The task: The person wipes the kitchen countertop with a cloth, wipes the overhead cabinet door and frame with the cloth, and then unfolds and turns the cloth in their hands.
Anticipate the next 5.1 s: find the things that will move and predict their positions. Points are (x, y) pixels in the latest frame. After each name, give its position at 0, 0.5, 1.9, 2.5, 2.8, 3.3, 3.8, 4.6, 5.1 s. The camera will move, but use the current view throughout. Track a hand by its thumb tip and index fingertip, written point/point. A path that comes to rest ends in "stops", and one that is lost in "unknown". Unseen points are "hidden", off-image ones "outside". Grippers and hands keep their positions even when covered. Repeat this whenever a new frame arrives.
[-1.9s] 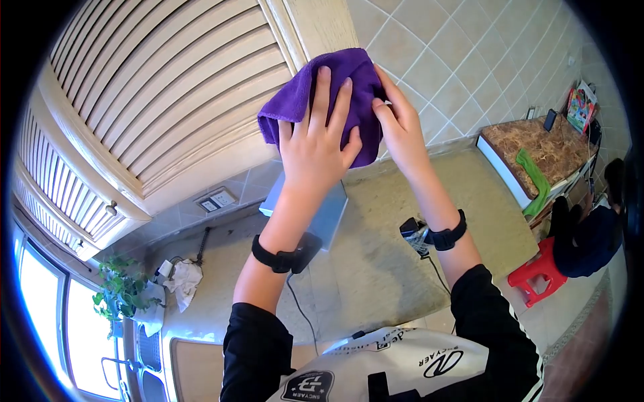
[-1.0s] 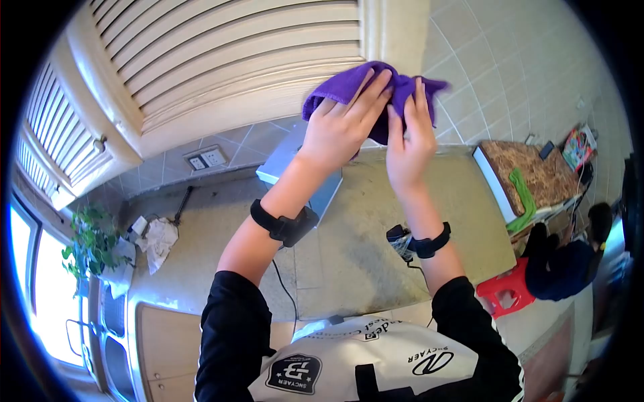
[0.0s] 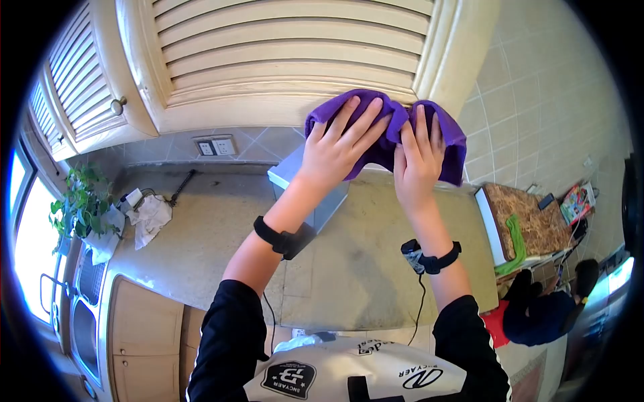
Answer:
purple cloth: (387, 131) (300, 133) (154, 136) (122, 140) (129, 137) (114, 136) (128, 136) (126, 130) (122, 136)
left hand: (361, 134)/(378, 116) (273, 145)/(270, 113) (158, 149)/(142, 130) (122, 151)/(105, 134) (139, 152)/(124, 131) (124, 149)/(112, 133) (130, 149)/(118, 137) (129, 147)/(123, 132) (127, 146)/(118, 128)
right hand: (398, 140)/(399, 115) (310, 141)/(291, 115) (149, 144)/(136, 130) (117, 144)/(109, 132) (130, 143)/(114, 134) (115, 136)/(101, 129) (140, 136)/(122, 123) (133, 138)/(119, 122) (126, 142)/(120, 126)

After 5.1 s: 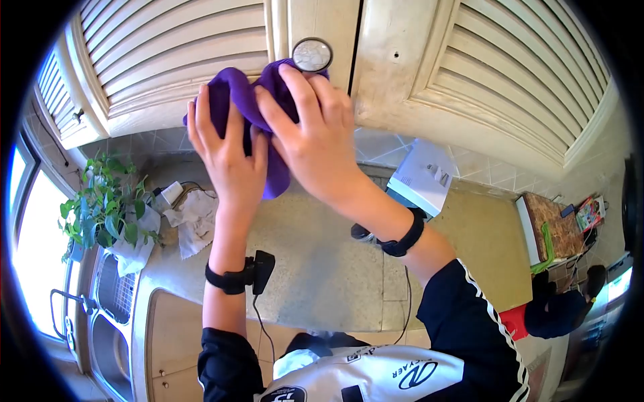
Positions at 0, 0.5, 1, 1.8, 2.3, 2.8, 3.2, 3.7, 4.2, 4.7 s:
purple cloth: (257, 111) (252, 120) (238, 110) (200, 104) (266, 116) (218, 117) (268, 115) (215, 120) (203, 173) (201, 228)
left hand: (250, 129)/(242, 94) (228, 133)/(230, 106) (214, 130)/(221, 103) (193, 128)/(187, 106) (240, 130)/(247, 102) (194, 137)/(196, 110) (246, 130)/(249, 105) (194, 140)/(199, 115) (195, 192)/(173, 164) (195, 243)/(186, 231)
right hand: (276, 123)/(268, 93) (276, 118)/(263, 93) (258, 112)/(252, 80) (206, 120)/(208, 91) (287, 120)/(282, 88) (231, 126)/(224, 93) (284, 119)/(282, 92) (230, 122)/(218, 94) (226, 176)/(207, 148) (213, 229)/(219, 212)

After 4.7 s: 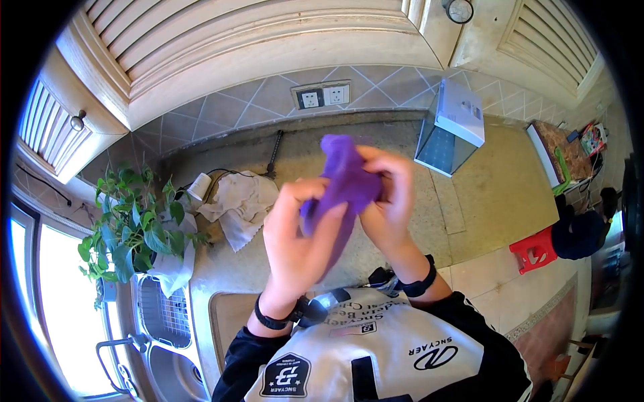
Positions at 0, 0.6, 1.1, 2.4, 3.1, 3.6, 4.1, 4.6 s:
purple cloth: (342, 186) (318, 195) (330, 202) (379, 182) (417, 70) (399, 61) (410, 69) (423, 70)
left hand: (340, 205)/(327, 193) (336, 235)/(335, 226) (353, 251)/(356, 241) (344, 185)/(366, 145) (330, 75)/(342, 37) (332, 79)/(349, 40) (332, 86)/(352, 44) (329, 87)/(341, 44)
right hand: (348, 185)/(366, 160) (348, 215)/(349, 167) (355, 249)/(339, 172) (372, 158)/(373, 128) (422, 49)/(424, 29) (401, 49)/(397, 24) (413, 49)/(412, 30) (420, 46)/(422, 30)

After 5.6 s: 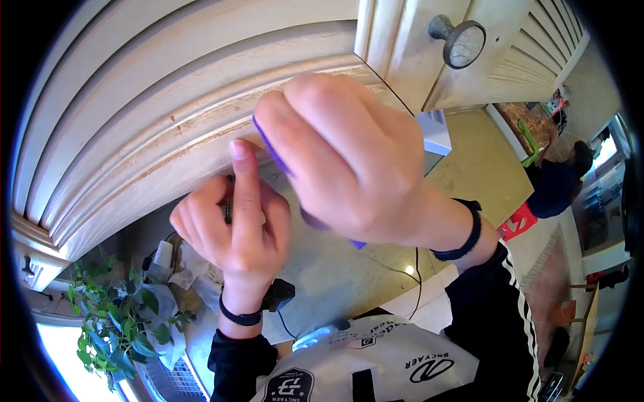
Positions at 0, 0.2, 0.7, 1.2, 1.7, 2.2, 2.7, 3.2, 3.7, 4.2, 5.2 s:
purple cloth: (292, 179) (388, 176) (307, 214) (309, 238) (283, 193) (318, 194) (291, 205) (324, 208) (277, 237) (216, 261) (168, 273)
left hand: (250, 192)/(242, 139) (239, 195)/(233, 145) (236, 201)/(230, 146) (229, 199)/(216, 147) (226, 205)/(204, 159) (216, 243)/(196, 206) (217, 204)/(215, 171) (219, 211)/(212, 171) (233, 209)/(215, 172) (202, 224)/(150, 189) (184, 234)/(148, 202)
right hand: (292, 140)/(268, 116) (383, 108)/(376, 87) (274, 157)/(271, 128) (264, 153)/(258, 137) (272, 175)/(266, 164) (293, 139)/(276, 114) (279, 122)/(254, 113) (308, 116)/(278, 109) (257, 136)/(216, 132) (177, 176)/(141, 176) (138, 209)/(118, 202)

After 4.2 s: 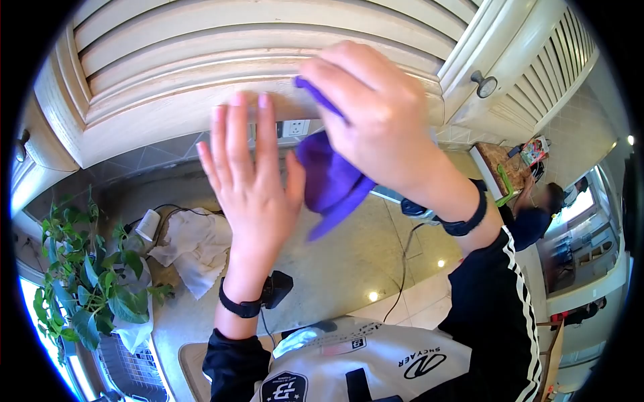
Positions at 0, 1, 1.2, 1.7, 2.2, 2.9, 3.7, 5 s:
purple cloth: (330, 169) (278, 169) (309, 145) (299, 177) (316, 181) (325, 195) (327, 206) (419, 297)
left hand: (284, 156)/(270, 99) (257, 163)/(242, 117) (286, 156)/(281, 110) (293, 157)/(281, 120) (293, 161)/(282, 120) (290, 164)/(276, 121) (279, 184)/(271, 148) (398, 292)/(393, 273)
right hand: (322, 95)/(311, 75) (264, 105)/(254, 87) (321, 101)/(311, 80) (268, 117)/(270, 102) (285, 109)/(277, 94) (277, 108)/(278, 93) (277, 117)/(283, 105) (441, 268)/(414, 249)

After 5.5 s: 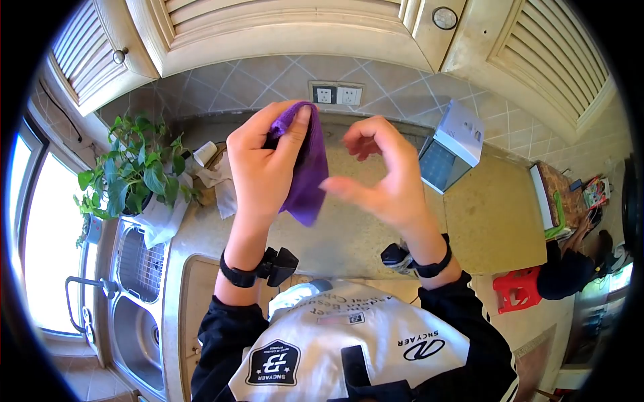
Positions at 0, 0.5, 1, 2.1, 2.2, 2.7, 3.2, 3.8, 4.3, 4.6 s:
purple cloth: (304, 163) (281, 170) (275, 158) (303, 164) (298, 170) (308, 161) (288, 170) (319, 161) (321, 184) (305, 165)
left hand: (306, 111)/(303, 111) (266, 107)/(268, 105) (238, 102)/(259, 112) (244, 126)/(250, 128) (245, 126)/(251, 129) (251, 114)/(262, 122) (289, 122)/(289, 132) (305, 120)/(301, 119) (315, 135)/(314, 134) (295, 153)/(295, 143)
right hand: (329, 180)/(340, 148) (294, 176)/(314, 171) (302, 195)/(307, 175) (374, 142)/(367, 139) (364, 147)/(354, 150) (371, 144)/(362, 145) (299, 213)/(310, 192) (308, 201)/(299, 191) (334, 187)/(320, 180) (311, 157)/(297, 146)

